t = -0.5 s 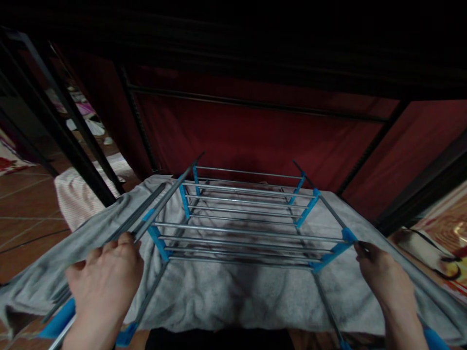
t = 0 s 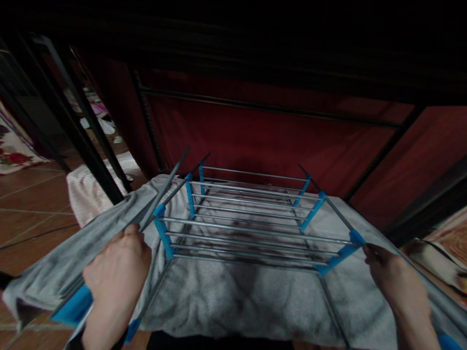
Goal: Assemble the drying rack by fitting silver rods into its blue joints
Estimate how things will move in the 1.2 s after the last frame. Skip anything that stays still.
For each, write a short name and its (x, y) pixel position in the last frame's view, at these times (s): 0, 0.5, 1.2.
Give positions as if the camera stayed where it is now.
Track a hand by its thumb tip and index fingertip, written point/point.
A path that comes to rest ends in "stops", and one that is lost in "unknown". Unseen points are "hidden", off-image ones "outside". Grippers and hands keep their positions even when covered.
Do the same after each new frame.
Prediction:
silver metal rod: (140, 228) (151, 216) (198, 252)
left hand: (140, 231)/(139, 237) (155, 216)/(151, 224) (188, 259)/(197, 246)

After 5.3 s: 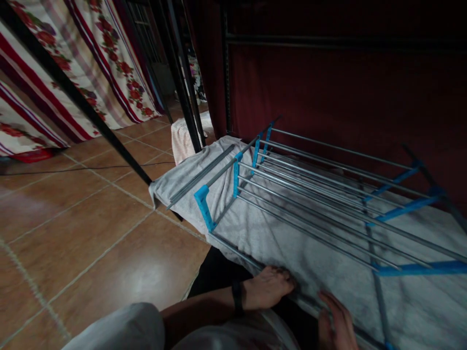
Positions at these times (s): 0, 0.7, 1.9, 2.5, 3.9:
drying rack with blue joints: (310, 209) (310, 209) (299, 201) stops
silver metal rod: (281, 280) (272, 280) (267, 273) stops
left hand: (288, 291)/(292, 290) (203, 239)/(203, 233) (213, 236)/(216, 232) (215, 234)/(216, 233) (210, 235)/(216, 227)
right hand: (315, 307)/(311, 290) (249, 266)/(240, 252) (236, 252)/(229, 242) (231, 247)/(225, 242) (243, 256)/(244, 259)

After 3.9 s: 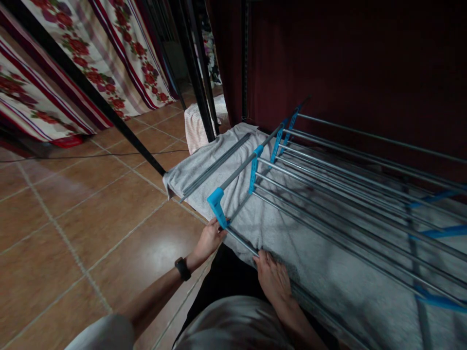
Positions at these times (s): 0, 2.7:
silver metal rod: (283, 278) (294, 275)
right hand: (258, 259)/(258, 261) (305, 291)/(308, 293)

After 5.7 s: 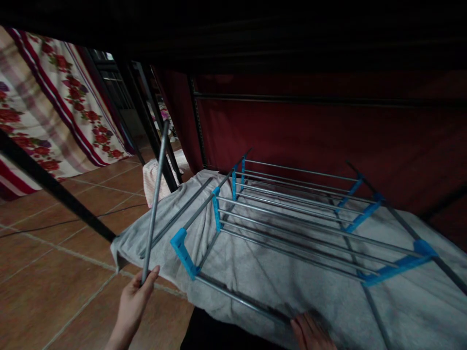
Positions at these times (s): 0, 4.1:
silver metal rod: (148, 255) (272, 328)
right hand: (293, 330)/(290, 322) (197, 286)/(191, 275)

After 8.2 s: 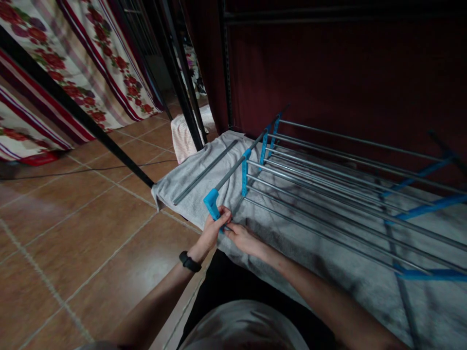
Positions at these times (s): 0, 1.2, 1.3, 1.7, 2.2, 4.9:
drying rack with blue joints: (314, 202) (316, 196) (316, 196) (314, 191) (313, 193) (313, 196)
left hand: (231, 212)/(228, 219) (234, 199)/(232, 193) (237, 197)/(236, 189) (244, 198)/(244, 194) (248, 197)/(247, 194) (246, 196)/(247, 196)
right hand: (225, 232)/(219, 229) (280, 219)/(273, 212) (276, 216)/(270, 210) (268, 211)/(263, 207) (266, 209)/(263, 207) unknown

